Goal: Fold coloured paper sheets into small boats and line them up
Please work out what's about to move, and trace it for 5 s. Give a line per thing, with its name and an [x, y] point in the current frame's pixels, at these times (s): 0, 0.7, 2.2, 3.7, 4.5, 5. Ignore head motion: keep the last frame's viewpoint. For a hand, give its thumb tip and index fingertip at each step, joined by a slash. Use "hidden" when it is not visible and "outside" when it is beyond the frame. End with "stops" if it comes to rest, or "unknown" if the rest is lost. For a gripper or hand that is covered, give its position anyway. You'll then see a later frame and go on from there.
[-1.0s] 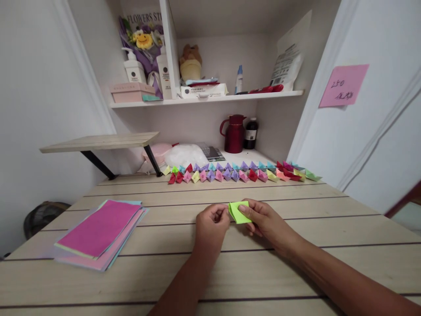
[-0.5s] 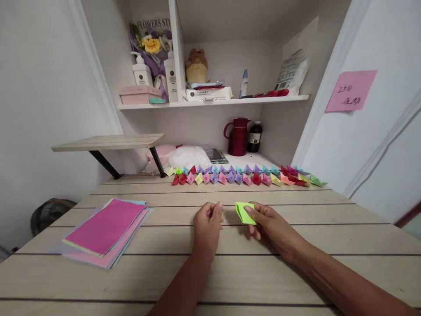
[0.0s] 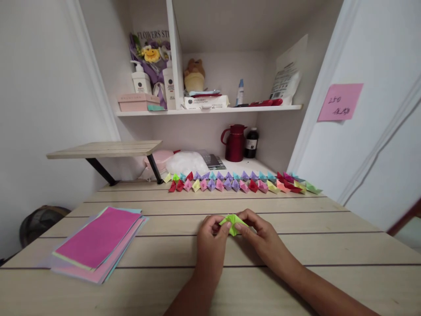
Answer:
lime green folded paper: [233, 224] [230, 213] [233, 216] [241, 235] [240, 218] [238, 230]
left hand: [230, 224]/[230, 224] [228, 222]/[233, 225] [234, 225]/[236, 232] [234, 229]/[240, 231] [230, 223]/[235, 224] [230, 223]/[233, 231]
right hand: [237, 224]/[240, 230] [245, 221]/[245, 215] [249, 217]/[247, 224] [243, 221]/[243, 225] [239, 230]/[244, 217] [240, 226]/[242, 233]

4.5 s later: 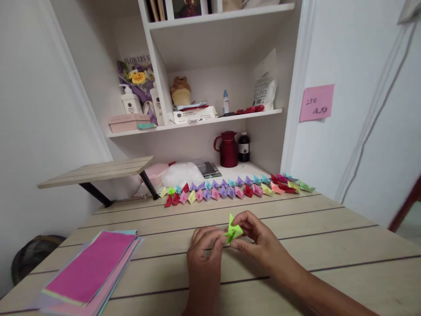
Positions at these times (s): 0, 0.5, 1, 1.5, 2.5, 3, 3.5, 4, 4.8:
lime green folded paper: [232, 231] [231, 244] [234, 268] [229, 258] [240, 260] [240, 259] [238, 258] [239, 266] [238, 266]
left hand: [222, 237]/[227, 238] [223, 237]/[227, 245] [221, 251]/[221, 259] [203, 285]/[223, 281] [232, 260]/[235, 264] [238, 280]/[235, 262] [239, 266]/[235, 264] [231, 260]/[233, 267] [226, 258]/[221, 246]
right hand: [233, 243]/[236, 229] [232, 238]/[236, 246] [243, 258]/[239, 252] [242, 252]/[240, 254] [243, 247]/[239, 254] [251, 275]/[240, 258] [242, 248]/[241, 256] [243, 254]/[246, 262] [233, 247]/[240, 251]

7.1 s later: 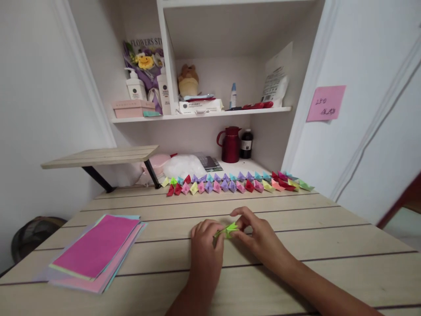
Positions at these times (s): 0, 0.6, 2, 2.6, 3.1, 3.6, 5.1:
lime green folded paper: [230, 230] [233, 222] [226, 239] [227, 239] [223, 243] [226, 243] [224, 236]
left hand: [220, 234]/[226, 234] [223, 231]/[208, 210] [221, 243]/[224, 248] [218, 243]/[219, 246] [214, 242]/[214, 244] [222, 243]/[226, 245] [220, 246]/[220, 245]
right hand: [235, 232]/[231, 219] [239, 225]/[245, 229] [234, 241]/[234, 246] [228, 232]/[228, 238] [227, 238]/[232, 239] [230, 237]/[231, 238] [230, 241]/[232, 239]

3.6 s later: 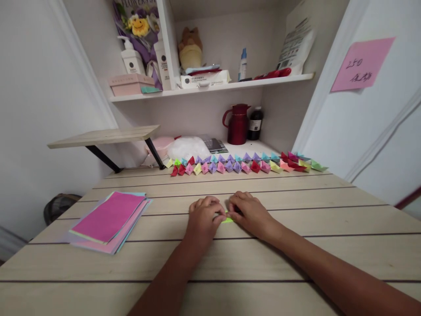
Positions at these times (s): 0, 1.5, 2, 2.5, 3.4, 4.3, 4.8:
lime green folded paper: [227, 219] [225, 212] [235, 210] [230, 212] [228, 204] [234, 210] [235, 214]
left hand: [223, 219]/[226, 220] [221, 221]/[220, 220] [229, 213]/[234, 198] [228, 211]/[229, 215] [223, 201]/[227, 206] [227, 205]/[232, 213] [232, 206]/[234, 209]
right hand: [231, 213]/[232, 214] [231, 216]/[233, 215] [238, 211]/[237, 218] [235, 207]/[232, 207] [239, 192]/[235, 201] [237, 202]/[230, 206] [232, 213]/[230, 210]

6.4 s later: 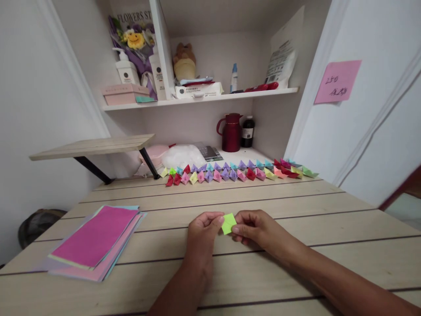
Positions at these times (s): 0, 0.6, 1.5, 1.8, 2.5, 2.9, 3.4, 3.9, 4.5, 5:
lime green folded paper: [229, 224] [228, 208] [231, 221] stops
left hand: [226, 218]/[223, 216] [230, 217]/[225, 207] [226, 225]/[227, 231] [225, 225]/[228, 220] [224, 224]/[229, 229] [224, 226]/[229, 231] [221, 224]/[225, 227] [220, 224]/[225, 229] [225, 224]/[229, 230] [221, 224]/[225, 228]
right hand: [230, 228]/[237, 234] [228, 213]/[234, 225] [235, 222]/[234, 224] [235, 222]/[234, 227] [238, 223]/[233, 225] [235, 221]/[234, 228] [234, 220]/[236, 225] [234, 220]/[229, 219] stops

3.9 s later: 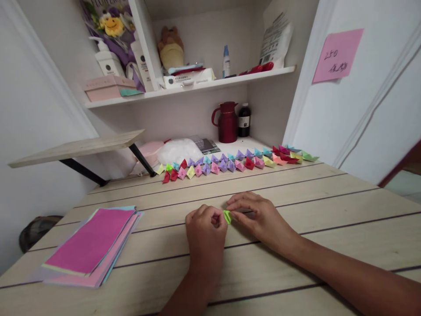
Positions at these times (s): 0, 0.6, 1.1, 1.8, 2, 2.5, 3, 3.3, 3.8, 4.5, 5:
lime green folded paper: [228, 217] [231, 216] [230, 216] [232, 214] [233, 217] [254, 238] [257, 239] [255, 231] [240, 207] [235, 216] [234, 220]
left hand: [219, 218]/[224, 222] [224, 217]/[228, 223] [220, 217]/[225, 221] [229, 214]/[229, 209] [225, 216]/[229, 215] [230, 220]/[233, 225] [226, 217]/[229, 225] [228, 218]/[232, 229] [237, 221]/[234, 213] [225, 218]/[232, 225] [223, 219]/[228, 219]
right hand: [233, 213]/[227, 212] [235, 213]/[231, 216] [234, 214]/[230, 214] [236, 211]/[234, 212] [235, 212]/[232, 214] [234, 213]/[233, 215] [258, 238]/[242, 223] [265, 243]/[256, 235] [238, 214]/[244, 210] [240, 212]/[235, 212] [235, 215]/[236, 219]

